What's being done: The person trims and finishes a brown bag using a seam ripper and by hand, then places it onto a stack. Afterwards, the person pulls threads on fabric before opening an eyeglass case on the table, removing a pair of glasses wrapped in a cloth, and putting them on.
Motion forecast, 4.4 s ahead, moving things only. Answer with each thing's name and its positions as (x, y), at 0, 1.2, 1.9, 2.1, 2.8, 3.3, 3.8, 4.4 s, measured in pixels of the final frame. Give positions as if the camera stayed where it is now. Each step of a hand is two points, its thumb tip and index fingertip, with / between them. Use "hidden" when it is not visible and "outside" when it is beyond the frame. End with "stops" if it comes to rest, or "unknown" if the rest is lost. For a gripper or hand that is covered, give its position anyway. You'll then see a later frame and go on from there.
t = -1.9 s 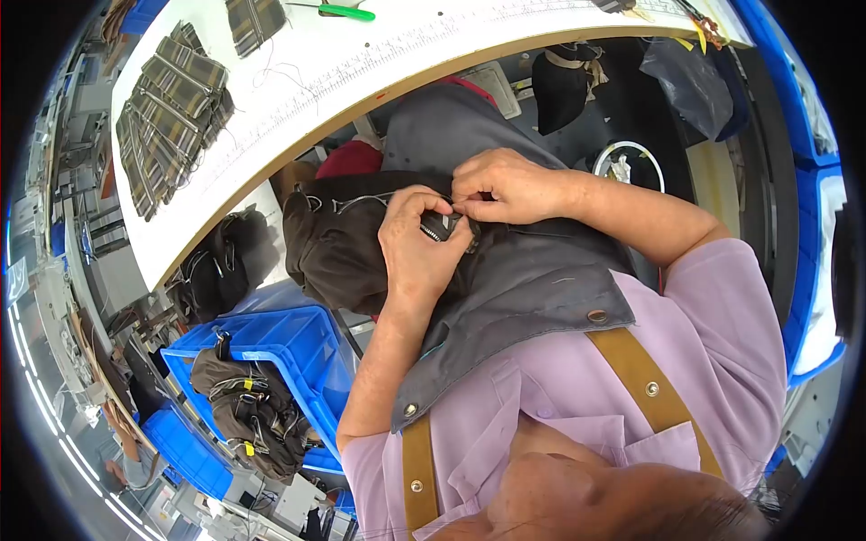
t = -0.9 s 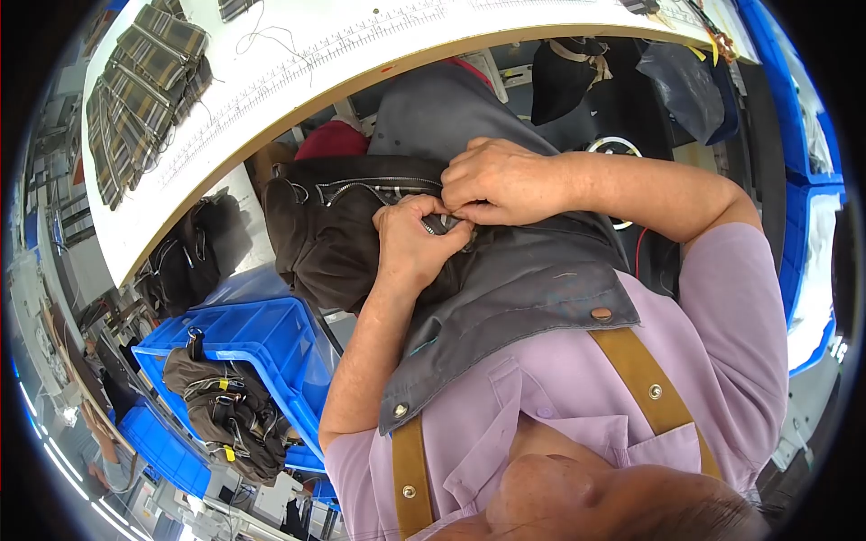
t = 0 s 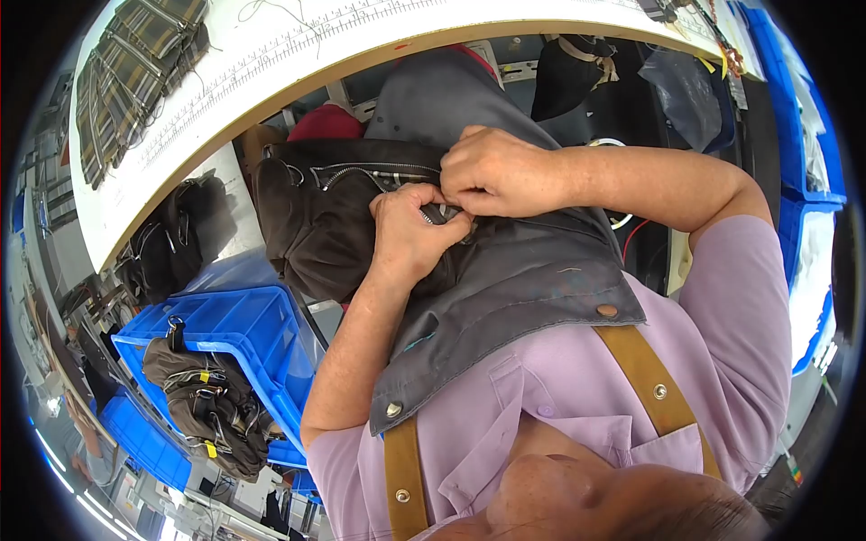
brown zippered bag with plaid lining: (357, 216) (374, 221) (369, 217) (373, 215) (374, 214) (375, 215) (380, 217) (393, 230)
sewing needle with dark thread: hidden hidden (474, 201) (443, 189) (443, 190) (442, 192) hidden hidden
left hand: (463, 217)/(448, 204) (459, 221)/(454, 211) (454, 220)/(450, 211) (453, 219)/(450, 210) (456, 220)/(446, 214) (458, 227)/(449, 219) (428, 239)/(431, 200) (402, 179)/(400, 164)

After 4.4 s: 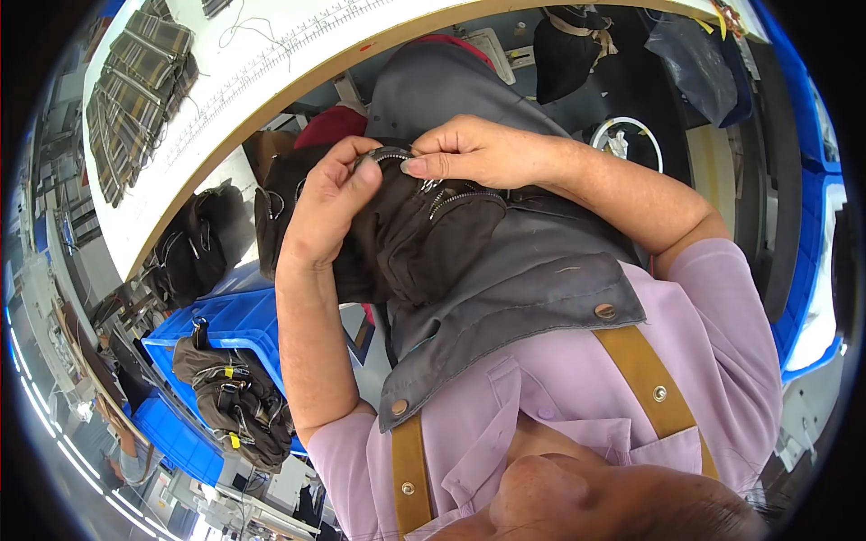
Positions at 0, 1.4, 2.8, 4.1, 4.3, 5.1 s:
brown zippered bag with plaid lining: (383, 223) (358, 243) stops
left hand: (387, 173)/(387, 158) (384, 183)/(383, 173) (381, 242)/(370, 175) (388, 232)/(375, 178) (383, 227)/(374, 179) (382, 224)/(372, 175)
right hand: (407, 171)/(446, 186) (400, 228)/(416, 221) (382, 199)/(397, 211) (383, 203)/(396, 210) (391, 218)/(401, 211) (403, 230)/(413, 209)

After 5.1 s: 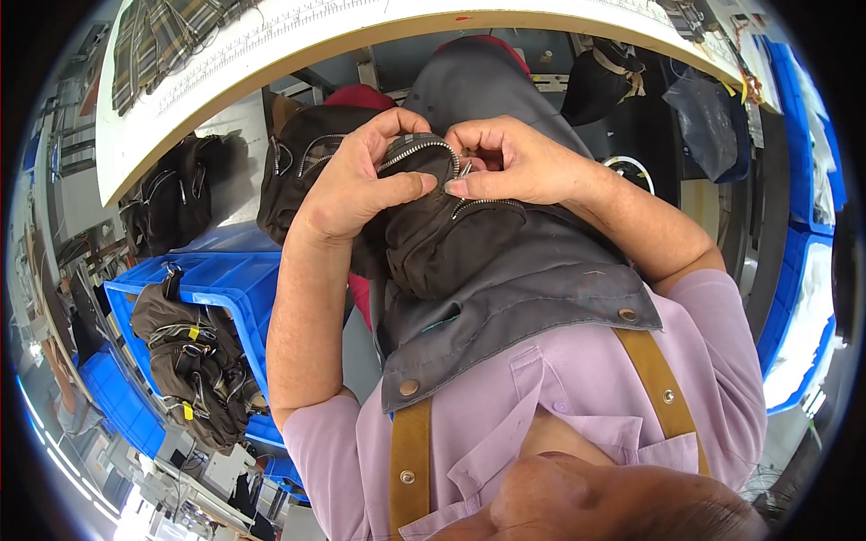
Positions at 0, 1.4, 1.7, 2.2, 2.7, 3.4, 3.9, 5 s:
brown zippered bag with plaid lining: (392, 206) (397, 202) (398, 199) (409, 191) (419, 184) (424, 182) (417, 184) (389, 192)
green-handled seam ripper: hidden hidden hidden outside outside outside outside (565, 169)
sewing needle with dark thread: hidden hidden hidden (521, 101) (577, 167) (559, 196) hidden hidden
left hand: (431, 187)/(429, 138) (425, 193)/(419, 138) (423, 194)/(420, 138) (434, 194)/(432, 157) (430, 189)/(434, 155) (423, 189)/(428, 153) (423, 187)/(428, 152) (420, 198)/(432, 164)
right hand: (450, 198)/(463, 181) (450, 195)/(457, 188) (448, 194)/(459, 190) (535, 114)/(523, 97) (592, 179)/(596, 176) (567, 205)/(567, 198) (687, 20)/(685, 4) (559, 191)/(552, 200)

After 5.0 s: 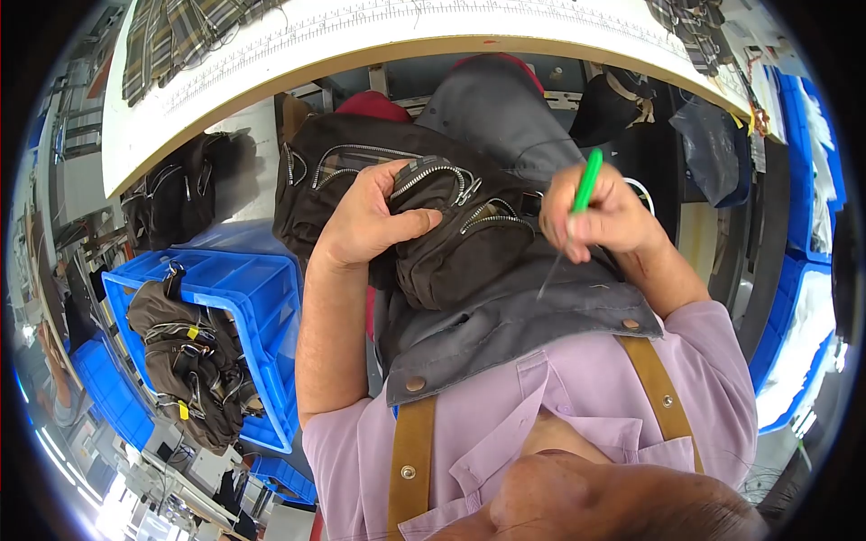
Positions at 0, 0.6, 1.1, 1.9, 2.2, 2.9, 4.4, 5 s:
green-handled seam ripper: (579, 203) (541, 185) (539, 185) (532, 164) (530, 166) (545, 169) (580, 133) (490, 165)
left hand: (435, 218)/(448, 184) (431, 219)/(443, 183) (430, 209)/(444, 178) (438, 209)/(450, 183) (438, 214)/(448, 190) (441, 220)/(452, 190) (438, 216)/(450, 184) (439, 223)/(439, 200)
right hand: (572, 224)/(563, 231) (516, 192)/(499, 189) (515, 193)/(497, 190) (515, 169)/(491, 180) (515, 171)/(491, 182) (524, 177)/(502, 180) (565, 135)/(533, 143) (475, 211)/(468, 189)

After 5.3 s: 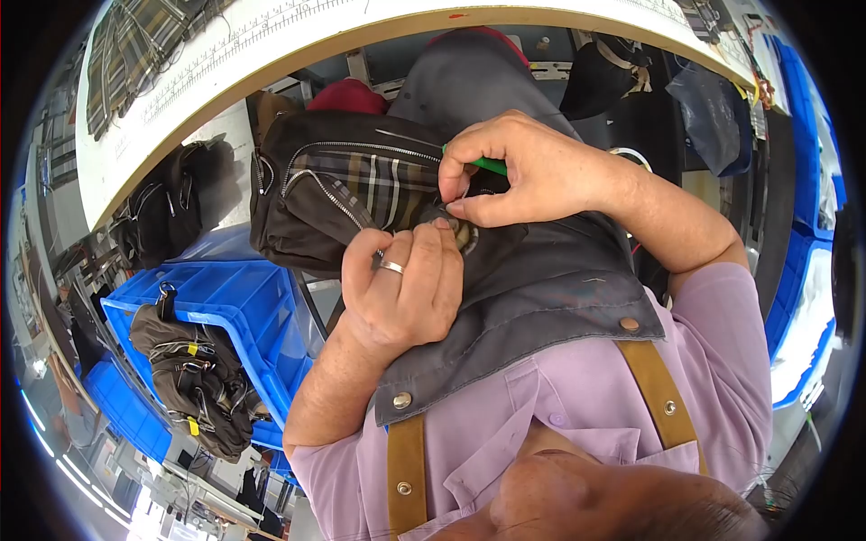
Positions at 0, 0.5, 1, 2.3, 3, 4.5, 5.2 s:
brown zippered bag with plaid lining: (379, 203) (386, 204) (382, 205) (385, 205) (387, 209) (396, 205) (396, 208)
green-handled seam ripper: (471, 160) (458, 150) (458, 158) (476, 179) (490, 180) hidden hidden
left hand: (429, 235)/(435, 232) (434, 241)/(439, 244) (437, 242)/(426, 219) (439, 240)/(438, 222) (441, 233)/(438, 221) (437, 221)/(429, 209) (440, 219)/(433, 207)
right hand: (463, 212)/(462, 197) (470, 226)/(467, 201) (473, 229)/(467, 207) (473, 232)/(472, 219) (477, 221)/(463, 207) outside (576, 205)/(576, 197)

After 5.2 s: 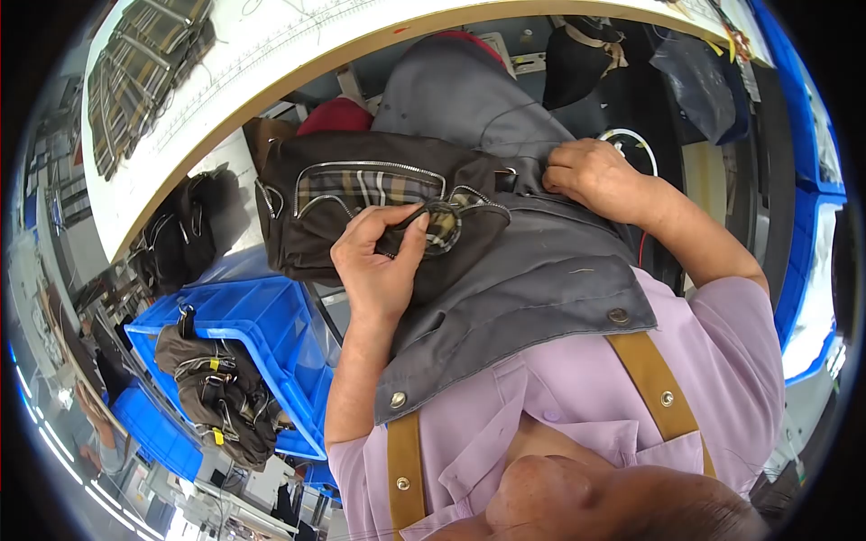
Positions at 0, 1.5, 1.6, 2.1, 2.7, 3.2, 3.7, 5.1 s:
sewing needle with dark thread: (544, 185) (441, 201) (440, 201) (440, 201) (435, 208) (434, 211) stops
right hand: (560, 190)/(559, 182) (472, 209)/(471, 200) (472, 209)/(472, 200) (472, 209)/(472, 200) (464, 211)/(458, 203) (459, 215)/(453, 207) (454, 220)/(450, 210) (453, 221)/(440, 203)

